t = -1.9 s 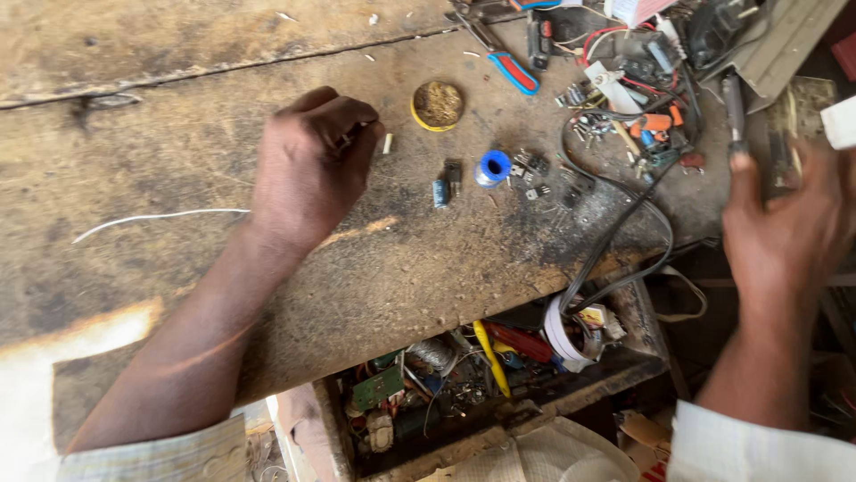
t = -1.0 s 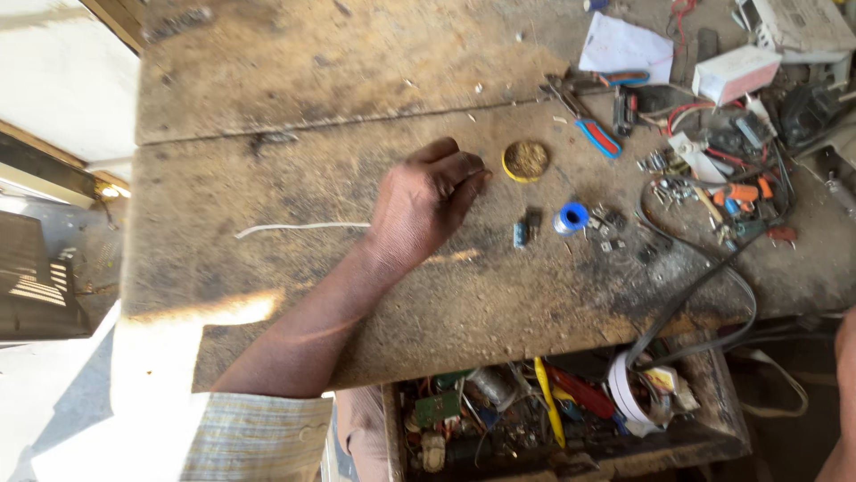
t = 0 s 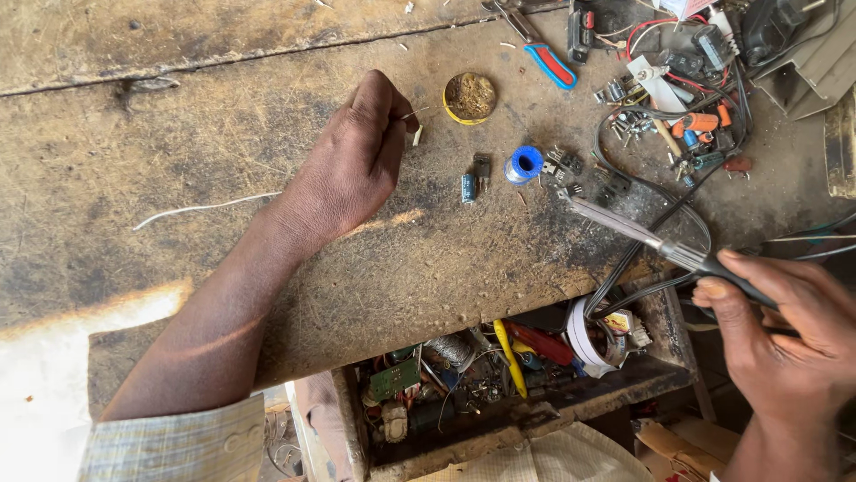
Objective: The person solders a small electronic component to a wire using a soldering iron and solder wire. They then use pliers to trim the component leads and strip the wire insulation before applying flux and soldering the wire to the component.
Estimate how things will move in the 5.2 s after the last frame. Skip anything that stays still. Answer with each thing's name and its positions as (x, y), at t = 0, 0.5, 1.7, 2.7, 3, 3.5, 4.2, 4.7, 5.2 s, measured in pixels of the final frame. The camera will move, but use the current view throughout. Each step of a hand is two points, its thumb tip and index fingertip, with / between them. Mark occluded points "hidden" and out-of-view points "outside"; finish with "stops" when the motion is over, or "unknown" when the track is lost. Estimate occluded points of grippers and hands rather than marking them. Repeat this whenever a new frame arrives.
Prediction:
soldering iron: (669, 249) (649, 245) (606, 210) (589, 200) (589, 200) (588, 201) stops
left hand: (394, 122)/(399, 117) (419, 137)/(411, 139) (435, 142)/(435, 135) (437, 153)/(437, 148) (436, 153)/(437, 147) (437, 154)/(438, 148) stops
right hand: (714, 273)/(731, 257) (692, 267)/(712, 247) (641, 247)/(666, 218) (614, 237)/(642, 213) (614, 236)/(642, 212) (613, 238)/(639, 215) stops

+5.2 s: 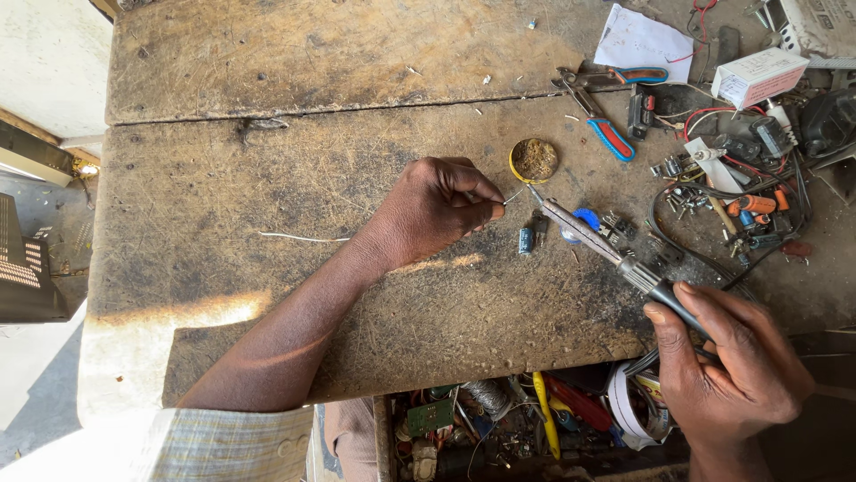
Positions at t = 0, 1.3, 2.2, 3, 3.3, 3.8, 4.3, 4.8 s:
soldering iron: (633, 270) (645, 266) outside (677, 177) (663, 162) (706, 241) (642, 281) (633, 284)
thin white wire: (334, 240) (333, 241) (339, 229) (351, 235) (355, 234) (344, 243) stops
left hand: (497, 212)/(496, 208) (495, 211)/(497, 208) (498, 207)/(503, 208) (513, 240)/(518, 239) (513, 245)/(520, 245) (503, 215)/(503, 216) (503, 223)/(503, 225) (503, 224)/(505, 223)
right hand: (659, 305)/(685, 289) (668, 301)/(699, 278) outside/(838, 292) (578, 237)/(623, 241) (581, 236)/(626, 219) (725, 283)/(754, 257) (672, 323)/(696, 311) (663, 323)/(678, 307)

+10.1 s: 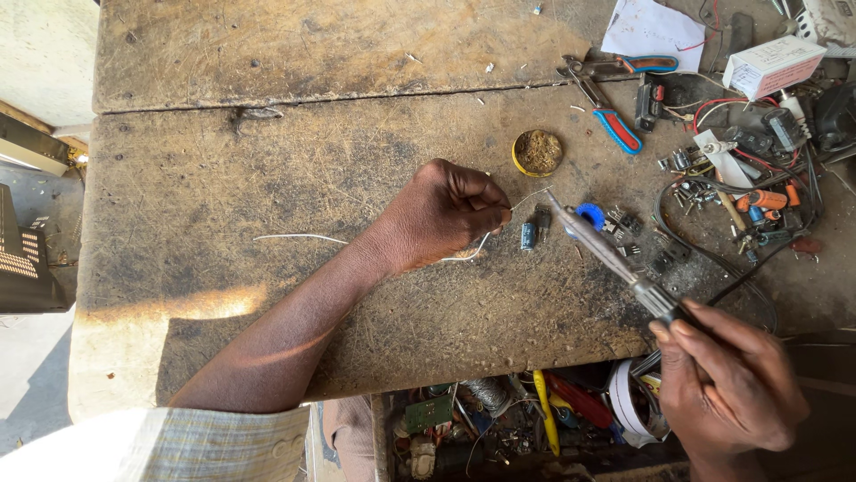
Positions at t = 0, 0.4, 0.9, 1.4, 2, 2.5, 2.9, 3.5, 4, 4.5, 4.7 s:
soldering iron: (643, 288) (630, 286) (626, 287) (623, 285) (635, 278) (656, 276) outside outside outside outside outside
thin white wire: (332, 240) (333, 239) (332, 239) (332, 240) (331, 239) (331, 238) (329, 235) (311, 244) (340, 243) (351, 216) (354, 220)
left hand: (504, 219)/(506, 220) (505, 221)/(507, 221) (504, 220)/(506, 221) (504, 222)/(507, 221) (504, 222)/(506, 223) (502, 218)/(504, 221) (499, 216)/(510, 216) (480, 194)/(485, 197) (498, 175)/(501, 176) (498, 173)/(489, 168) (501, 176)/(492, 173)
right hand: (665, 325)/(683, 320) (652, 326)/(666, 318) (649, 320)/(663, 315) (650, 319)/(660, 315) (663, 315)/(672, 310) (680, 312)/(700, 303) outside outside (842, 251)/outside (541, 189)/(567, 119) (536, 178)/(555, 112)

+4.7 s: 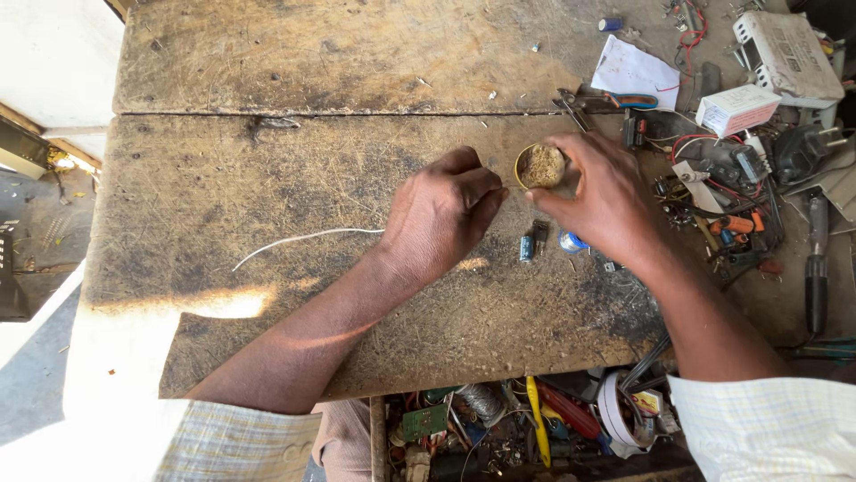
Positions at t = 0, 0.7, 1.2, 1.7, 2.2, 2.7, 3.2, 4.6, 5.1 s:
thin white wire: (358, 230) (358, 235) (356, 235) (358, 233) (324, 270) (323, 275) (320, 275) (315, 279) (314, 279)
yellow flux tin: (540, 167) (529, 188) (527, 189) (527, 189) (527, 189) (529, 177) (518, 182) (512, 181) (518, 176)
left hand: (499, 195)/(490, 192) (505, 189)/(501, 180) (501, 191)/(500, 182) (488, 204)/(483, 194) (487, 191)/(478, 179) (492, 197)/(488, 190) (492, 197)/(486, 193) (484, 191)/(482, 189) (483, 188)/(482, 188)
right hand: (528, 200)/(546, 140) (524, 218)/(544, 158) (532, 194)/(540, 180) (529, 197)/(533, 193) (531, 199)/(556, 156) (521, 212)/(536, 149) (515, 219)/(524, 152) (509, 221)/(518, 151) (507, 215)/(528, 149)

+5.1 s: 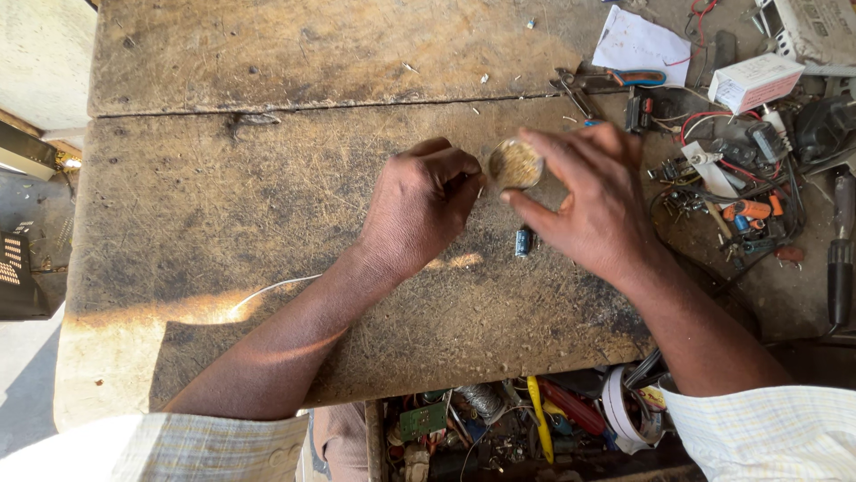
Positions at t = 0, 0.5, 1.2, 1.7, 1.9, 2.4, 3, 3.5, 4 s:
thin white wire: (305, 278) (303, 280) (316, 258) (321, 256) (318, 253) (318, 257) (280, 263) (274, 275) (359, 301)
blue solder spool: (568, 236) (568, 236) (568, 236) (581, 229) (589, 213) (591, 201) (594, 181) stops
black transistor: (537, 226) (537, 226) (537, 226) (537, 226) (537, 226) (542, 230) (526, 237) (517, 234) (509, 240)
small blue capacitor: (523, 242) (523, 242) (523, 242) (523, 242) (523, 242) (523, 242) (460, 203) (459, 192) (457, 179)
left hand: (478, 177)/(476, 178) (486, 182)/(480, 180) (491, 184)/(489, 190) (486, 169)/(480, 176) (484, 162)/(475, 169) (482, 160)/(474, 166) (481, 183)/(473, 189) (485, 244)/(470, 250) (485, 257)/(466, 264)
right hand: (506, 204)/(525, 134) (520, 191)/(524, 149) (535, 182)/(535, 162) (585, 253)/(575, 210) (587, 225)/(587, 195) (562, 241)/(540, 220) (542, 241)/(534, 224) (548, 239)/(555, 224) (514, 265)/(521, 241)

